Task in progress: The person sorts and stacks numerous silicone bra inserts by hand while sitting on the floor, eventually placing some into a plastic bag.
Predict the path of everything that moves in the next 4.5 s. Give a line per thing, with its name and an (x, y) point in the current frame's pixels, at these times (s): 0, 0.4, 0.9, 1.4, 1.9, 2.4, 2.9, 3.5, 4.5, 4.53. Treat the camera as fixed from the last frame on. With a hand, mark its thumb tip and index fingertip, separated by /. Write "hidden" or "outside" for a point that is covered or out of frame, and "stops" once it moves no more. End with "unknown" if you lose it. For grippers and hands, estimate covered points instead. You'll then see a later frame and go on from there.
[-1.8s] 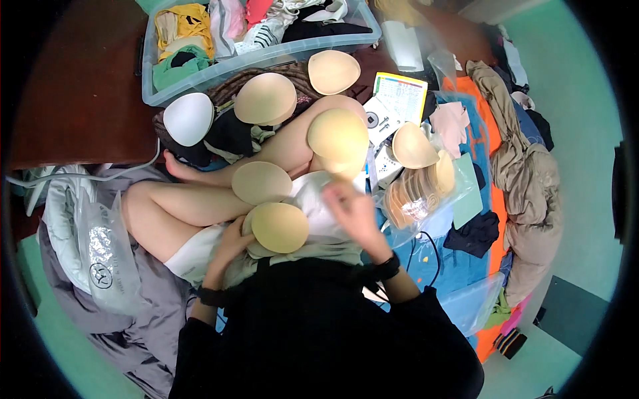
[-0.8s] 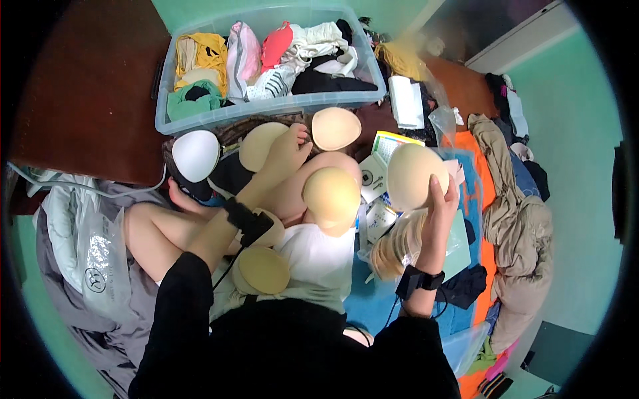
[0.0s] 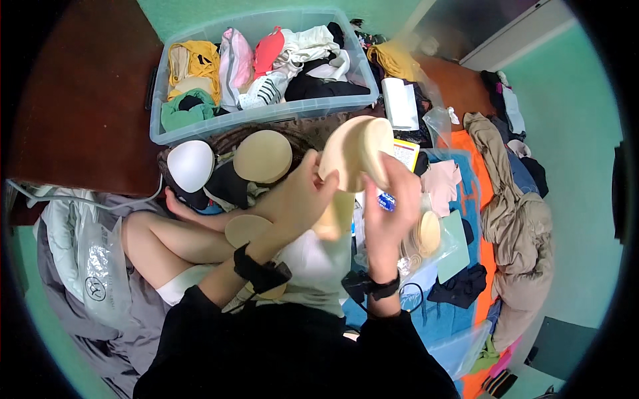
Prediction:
cream triangular bra inserts: (376, 152) (344, 178) (275, 235) (291, 286) (362, 298) (373, 309) (353, 315) stops
peach triangular bra inserts: (345, 154) (336, 174) (277, 230) (293, 279) (359, 295) (371, 309) (367, 315) hidden hidden hidden
yellow teardrop bra inserts: (334, 217) (334, 217) (334, 217) (334, 217) (334, 217) (334, 217) (334, 217) (324, 209) (262, 245) (263, 245)
yellow oval bra insert: (325, 196) (325, 196) (325, 196) (325, 196) (325, 196) (325, 196) (325, 196) (325, 198) (263, 239) (263, 239)
yellow oval bra insert: hidden hidden hidden hidden hidden hidden hidden (334, 197) (279, 229) (279, 229)
yellow oval bra insert: hidden hidden hidden hidden hidden hidden hidden (335, 199) (277, 229) (277, 230)
left hand: (337, 174)/(329, 166) (323, 210)/(313, 180) (267, 237)/(258, 215) (285, 281)/(279, 264) (308, 294)/(310, 276) (272, 260)/(274, 253) (264, 251)/(267, 244) (284, 257)/(284, 247) (261, 242)/(273, 216) (263, 243)/(272, 216)
right hand: (368, 180)/(385, 158) (325, 209)/(324, 189) (319, 242)/(345, 211) (293, 280)/(301, 261) (368, 291)/(372, 279) (380, 306)/(380, 301) (412, 254)/(414, 249) (333, 204)/(353, 192) (299, 261)/(299, 240) (301, 260)/(301, 241)

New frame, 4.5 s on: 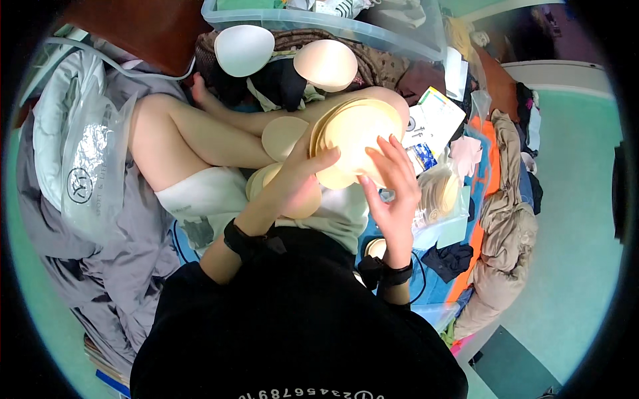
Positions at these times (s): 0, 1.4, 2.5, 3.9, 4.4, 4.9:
yellow teardrop bra inserts: (359, 142) (380, 152) (421, 151) (353, 152) (353, 152) (347, 150)
yellow oval bra insert: (355, 137) (342, 143) (357, 163) hidden hidden hidden
yellow oval bra insert: (351, 137) (336, 140) (352, 163) hidden hidden hidden
yellow oval bra insert: (348, 137) (332, 138) (349, 163) hidden hidden hidden
left hand: (335, 146)/(341, 123) (338, 149)/(338, 123) (332, 159)/(331, 138) (313, 120)/(348, 130) (306, 110)/(349, 125) (301, 92)/(348, 111)
right hand: (364, 176)/(373, 155) (390, 166)/(424, 141) (425, 170)/(427, 159) (385, 158)/(383, 137) (384, 154)/(381, 135) (381, 162)/(379, 137)

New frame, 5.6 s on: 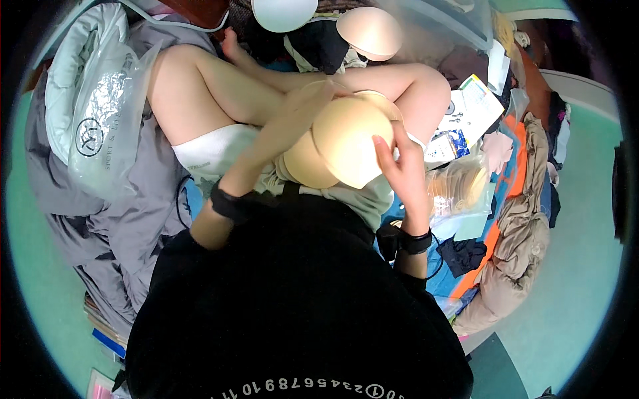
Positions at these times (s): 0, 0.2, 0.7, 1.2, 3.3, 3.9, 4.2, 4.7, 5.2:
yellow teardrop bra inserts: (352, 141) (324, 162) (309, 162) (313, 160) (305, 158) stops
yellow oval bra insert: (375, 104) (375, 104) (375, 104) (365, 123) (440, 152) (481, 164) (461, 136) (430, 130) (445, 134)
yellow oval bra insert: hidden (364, 120) (364, 120) (358, 121) (404, 119) (406, 115) (402, 121) (397, 124) (403, 128)
yellow oval bra insert: hidden hidden hidden (357, 122) (399, 117) (400, 116) (397, 122) (392, 125) (395, 130)
left hand: (326, 91)/(339, 96) (313, 136)/(314, 125) (300, 150)/(290, 125) (305, 157)/(297, 128) (369, 101)/(372, 113) (368, 112)/(368, 89) (373, 131)/(369, 113) (378, 137)/(374, 119) (384, 152)/(388, 146)
right hand: (379, 139)/(383, 130) (346, 149)/(351, 139) (325, 154)/(329, 139) (372, 120)/(387, 95) (412, 157)/(436, 141) (471, 166)/(460, 152) (435, 158)/(443, 153) (414, 148)/(439, 137) (422, 153)/(447, 145)

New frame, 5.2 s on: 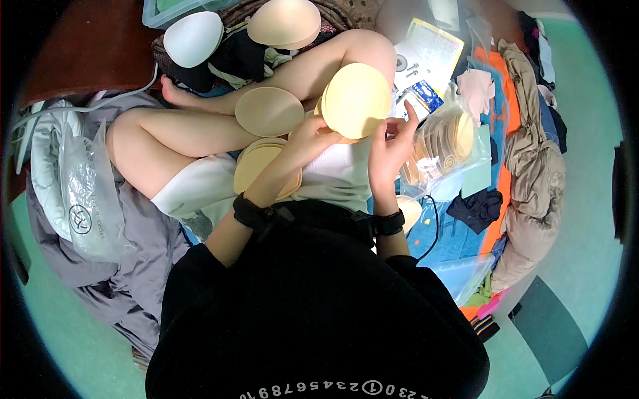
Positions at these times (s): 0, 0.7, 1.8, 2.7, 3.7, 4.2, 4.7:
yellow oval bra insert: (357, 101) (360, 100) (360, 97) (353, 97) (375, 91) (375, 97) (372, 96)
yellow oval bra insert: (349, 105) (350, 101) (350, 99) (347, 101) (249, 88) (286, 88) (340, 102)
yellow oval bra insert: (346, 109) (346, 105) (347, 103) (345, 103) (249, 90) (286, 90) (340, 100)
left hand: (342, 135)/(346, 127) (348, 132)/(354, 130) (347, 135)/(350, 133) (346, 123)/(343, 116) (237, 108)/(240, 104) (262, 99)/(260, 87) (312, 99)/(311, 85)
right hand: (382, 122)/(407, 104) (382, 128)/(406, 114) (372, 127)/(382, 110) (367, 119)/(377, 104) (392, 111)/(397, 102) (396, 117)/(403, 106) (377, 91)/(385, 71)

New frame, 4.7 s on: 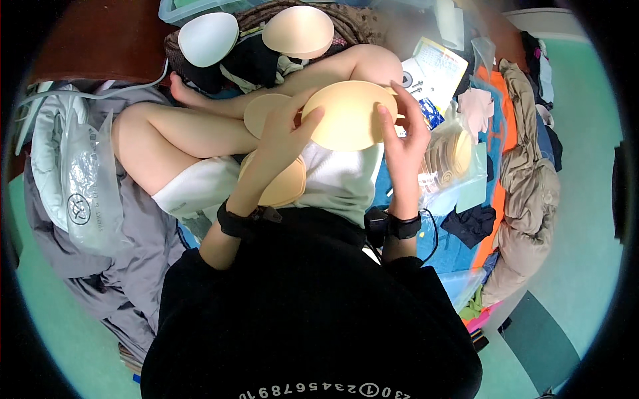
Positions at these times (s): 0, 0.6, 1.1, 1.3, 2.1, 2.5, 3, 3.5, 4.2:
yellow oval bra insert: (349, 115) (365, 138) (411, 120) (403, 119) (359, 117) (336, 130) (311, 158) (327, 179) (390, 103)
yellow oval bra insert: (349, 113) (347, 115) (325, 112) (320, 110) (320, 114) (327, 131) (308, 160) (337, 171) (390, 109)
left hand: (323, 110)/(322, 96) (321, 111)/(346, 117) (304, 111)/(312, 109) (299, 107)/(305, 106) (301, 100)/(308, 106) (311, 118)/(319, 119) (296, 155)/(298, 144) (324, 175)/(330, 155) (294, 88)/(292, 72)
right hand: (386, 107)/(394, 88) (393, 119)/(392, 113) (439, 111)/(437, 103) (429, 112)/(428, 104) (409, 109)/(399, 112) (371, 123)/(369, 122) (342, 145)/(341, 137) (370, 152)/(367, 141) (412, 110)/(423, 106)

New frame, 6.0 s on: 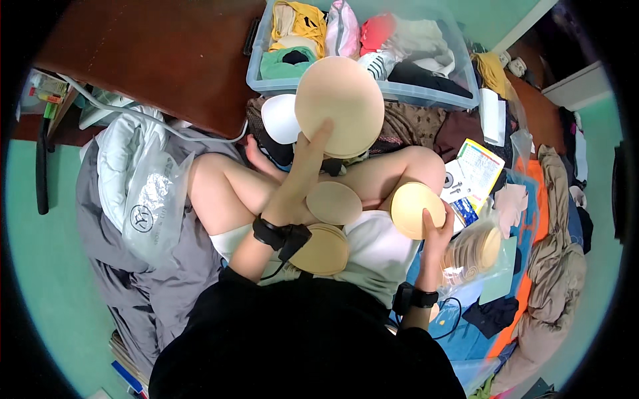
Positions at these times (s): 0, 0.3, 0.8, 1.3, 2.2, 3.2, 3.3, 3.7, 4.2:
yellow oval bra insert: (417, 209) (418, 212) (404, 224) stops
pale pink round bra insert: (339, 106) (346, 109) (377, 179) (378, 261) (510, 240) (493, 232) (473, 220) (459, 199) (435, 190)
beige round bra insert: (339, 111) (346, 113) (377, 156) (394, 226) (379, 199) (326, 144) (315, 147) (307, 186) (310, 185)
left hand: (328, 123)/(326, 114) (327, 123)/(332, 118) (364, 180)/(365, 165) (377, 215)/(390, 215) (349, 176)/(363, 169) (319, 169)/(325, 150) (309, 167)/(306, 150) (294, 205)/(290, 188) (297, 203)/(294, 185)
right hand: (425, 211)/(441, 201) (427, 212)/(440, 204) (439, 218)/(462, 202) (408, 239)/(406, 232) (511, 250)/(511, 239) (496, 242)/(502, 229) (485, 235)/(494, 223) (473, 220)/(482, 208) (454, 213)/(462, 198)

